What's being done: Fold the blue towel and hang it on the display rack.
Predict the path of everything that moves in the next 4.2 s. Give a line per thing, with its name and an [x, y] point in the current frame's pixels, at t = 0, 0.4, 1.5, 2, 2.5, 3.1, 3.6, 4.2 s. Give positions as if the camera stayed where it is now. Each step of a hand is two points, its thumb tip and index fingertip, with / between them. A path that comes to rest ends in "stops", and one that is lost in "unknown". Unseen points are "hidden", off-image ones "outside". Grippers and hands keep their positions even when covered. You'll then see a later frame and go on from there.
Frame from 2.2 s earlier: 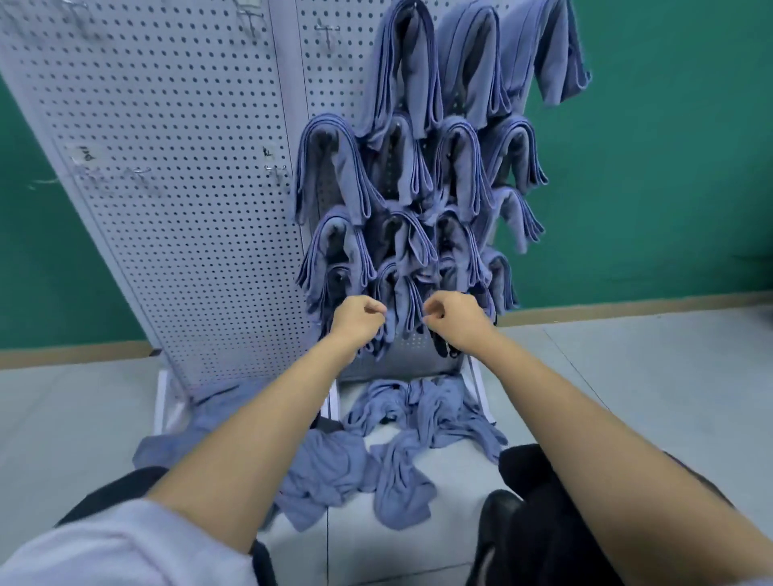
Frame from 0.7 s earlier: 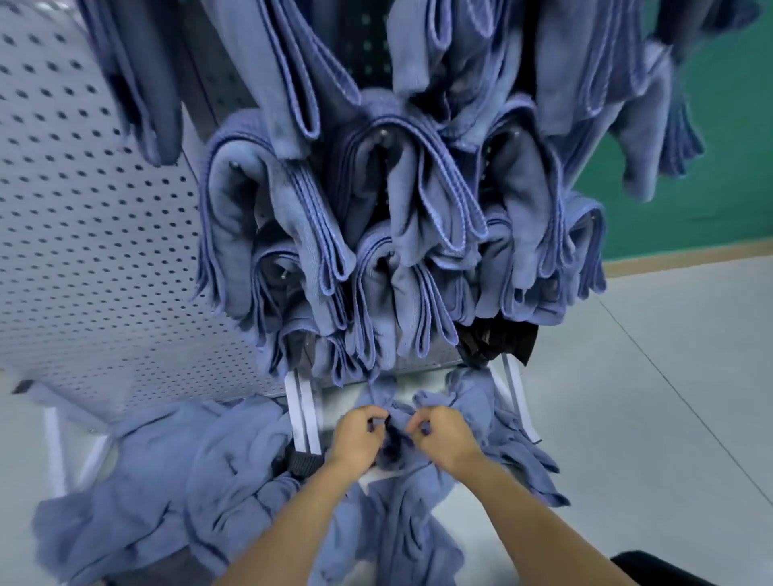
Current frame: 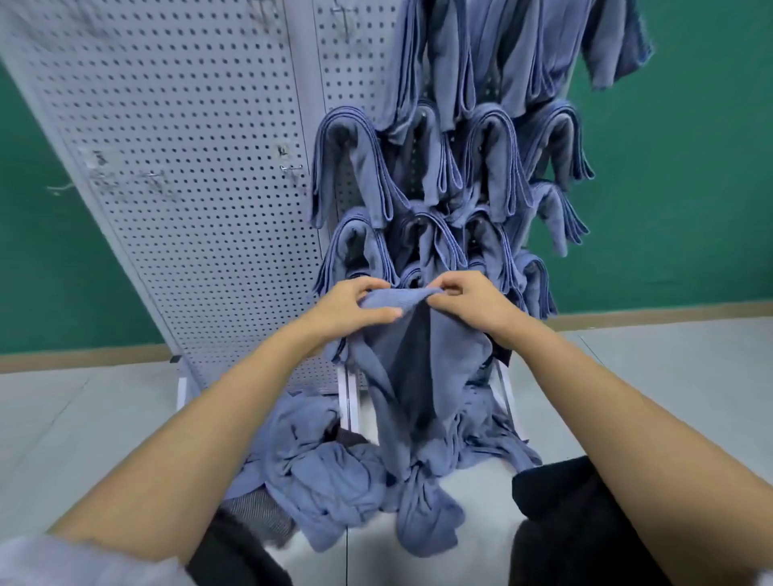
blue towel: [413, 356] [374, 337] [397, 337] [410, 400] [383, 361] [387, 372] [374, 360] [374, 392]
left hand: [402, 310]/[396, 288] [366, 271]/[368, 269] [335, 297]/[353, 302] [399, 351]/[406, 340] [386, 308]/[395, 302] [325, 309]/[338, 303] [284, 306]/[284, 312] [287, 306]/[280, 316]
right hand: [428, 298]/[428, 304] [382, 343]/[378, 305] [430, 302]/[418, 300] [413, 306]/[419, 283] [399, 306]/[402, 304] [458, 292]/[443, 296] [474, 294]/[468, 302] [465, 292]/[472, 304]

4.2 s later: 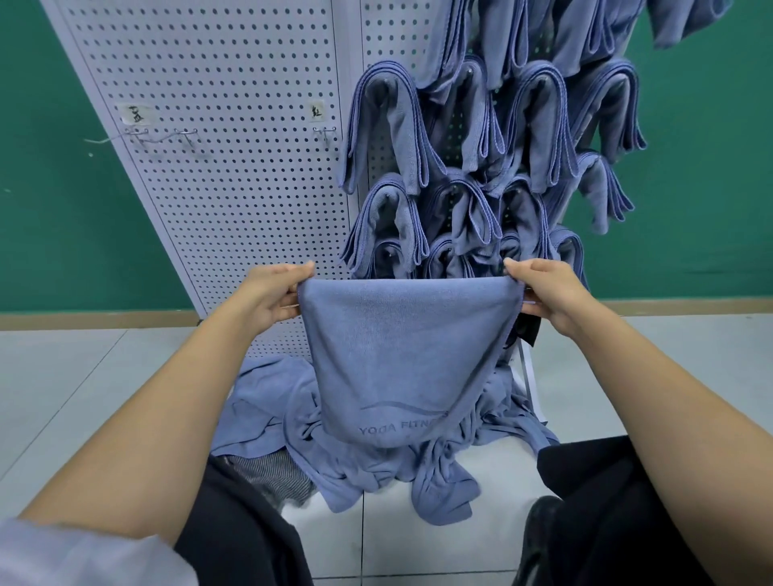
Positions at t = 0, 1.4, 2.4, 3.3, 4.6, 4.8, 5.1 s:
blue towel: [406, 356] [398, 340] [410, 316] [433, 334] [417, 311] [411, 319] [402, 330]
left hand: [318, 269]/[312, 278] [349, 266]/[350, 268] [405, 259]/[419, 256] [418, 250]/[418, 245] [351, 302]/[361, 306] [333, 300]/[346, 305] [315, 303]/[322, 303]
right hand: [501, 262]/[508, 275] [454, 269]/[460, 270] [441, 306]/[445, 279] [443, 269]/[451, 279] [505, 260]/[487, 273] [500, 279]/[484, 292] [496, 314]/[480, 317]

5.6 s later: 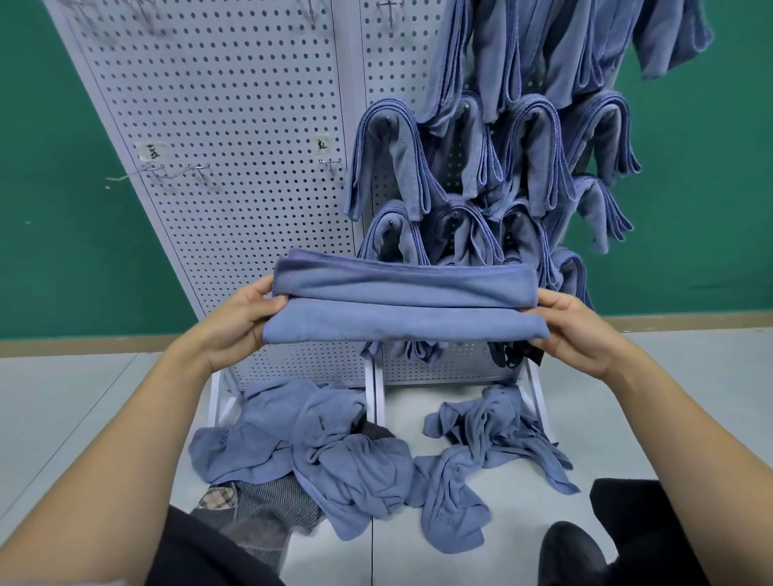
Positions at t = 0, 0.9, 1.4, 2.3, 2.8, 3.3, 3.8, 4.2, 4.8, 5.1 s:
blue towel: [405, 300] [437, 267] [488, 204] [430, 116] outside outside [389, 7] [390, 16] [389, 37] [389, 37]
left hand: [297, 303]/[306, 282] [342, 294]/[342, 284] [517, 244]/[459, 211] [416, 117]/[420, 102] outside [359, 14]/outside [363, 61]/[361, 20] [373, 75]/[365, 64] [427, 301]/[433, 302] [432, 394]/[437, 397]
right hand: [512, 313]/[507, 303] [533, 230]/[523, 216] [502, 105]/[493, 105] [439, 148]/[449, 100] outside [415, 3]/outside [430, 51]/[433, 36] [408, 69]/[424, 59] [475, 299]/[468, 296] [486, 392]/[479, 397]

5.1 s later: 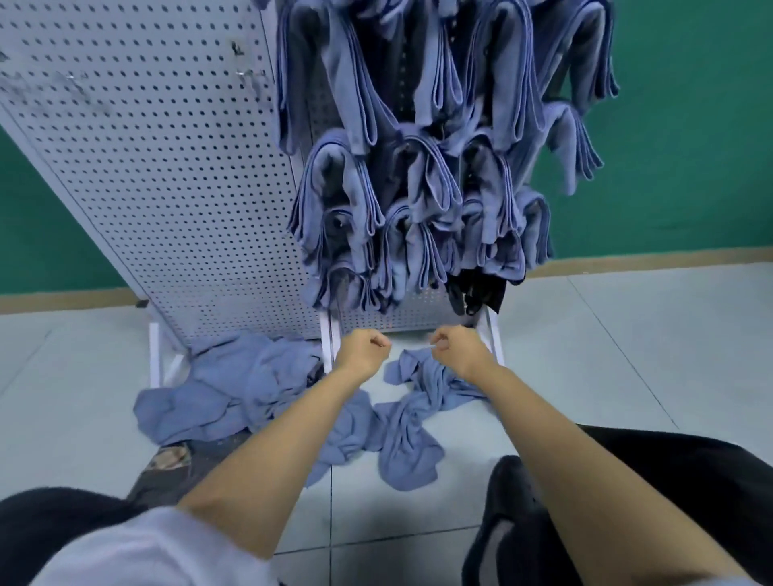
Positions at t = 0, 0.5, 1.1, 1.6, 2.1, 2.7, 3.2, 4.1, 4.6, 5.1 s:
blue towel: [407, 445] [407, 431] [410, 436] [392, 358] [361, 324] [398, 319] [397, 288] [395, 321] [356, 338] [350, 330]
left hand: [384, 350]/[389, 353] [389, 400]/[392, 402] [406, 405]/[410, 405] [409, 338]/[399, 338] [375, 230]/[385, 235] [364, 253]/[370, 289] [361, 226]/[374, 223] [338, 217]/[354, 243] [336, 239]/[357, 228] [305, 253]/[308, 238]
right hand: [440, 345]/[433, 350] [434, 403]/[430, 406] [425, 401]/[418, 394] [418, 322]/[418, 319] [378, 286]/[397, 291] [416, 199]/[413, 202] [387, 247]/[390, 245] [417, 224]/[408, 232] [417, 249]/[405, 252] [450, 217]/[433, 225]

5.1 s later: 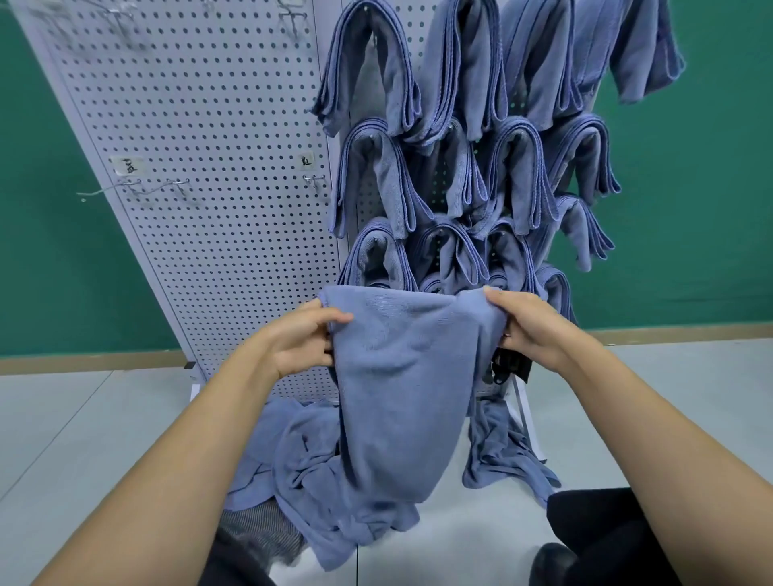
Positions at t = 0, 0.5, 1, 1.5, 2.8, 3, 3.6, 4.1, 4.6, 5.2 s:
blue towel: [405, 387] [410, 362] [398, 390] [417, 388] [402, 370] [403, 361] [403, 369] [408, 364] [409, 380] [429, 366]
left hand: [357, 321]/[360, 308] [333, 268]/[340, 264] [341, 310]/[354, 302] [325, 307]/[337, 307] [304, 327]/[317, 308] [301, 309]/[313, 305] [302, 289]/[296, 301] [399, 291]/[401, 289] [405, 286]/[407, 280] [384, 285]/[393, 284]
right hand: [481, 292]/[466, 299] [489, 279]/[474, 272] [472, 322]/[456, 319] [509, 289]/[504, 293] [505, 326]/[492, 304] [509, 312]/[501, 303] [496, 282]/[504, 294] [421, 291]/[419, 288] [432, 303]/[422, 285] [454, 290]/[461, 291]

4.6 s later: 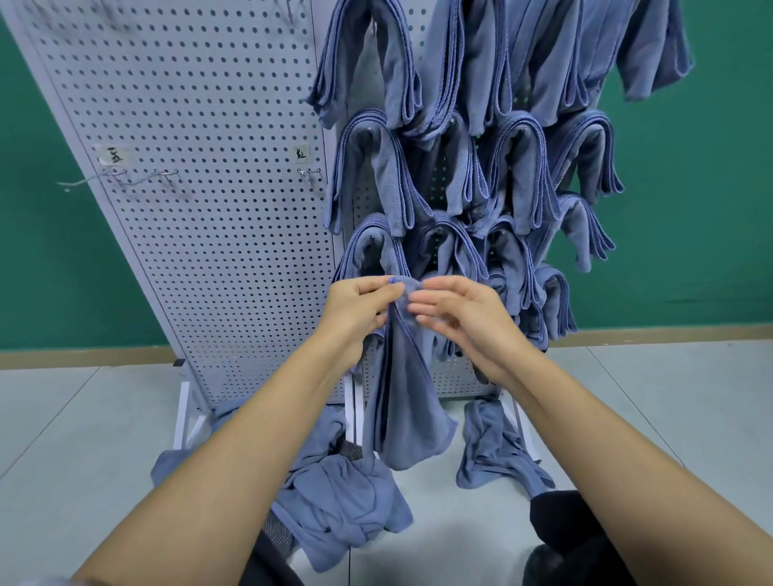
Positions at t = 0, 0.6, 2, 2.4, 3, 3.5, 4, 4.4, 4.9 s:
blue towel: [406, 384] [426, 369] [421, 250] [424, 313] [372, 334] [365, 255] [387, 260] [421, 246] [499, 225]
left hand: [403, 286]/[405, 280] [380, 284]/[390, 283] [367, 332]/[381, 360] [337, 322]/[342, 335] [272, 307]/[269, 319] [214, 259]/[229, 251] [263, 234]/[243, 255] [295, 304]/[300, 285] [529, 239]/[467, 209]
right hand: [430, 304]/[420, 286] [452, 291]/[460, 292] [463, 113]/[478, 151] [534, 241]/[527, 254] [481, 311]/[474, 323] [504, 266]/[491, 250] [528, 230]/[517, 245] [530, 179]/[526, 160] [503, 122]/[493, 113]

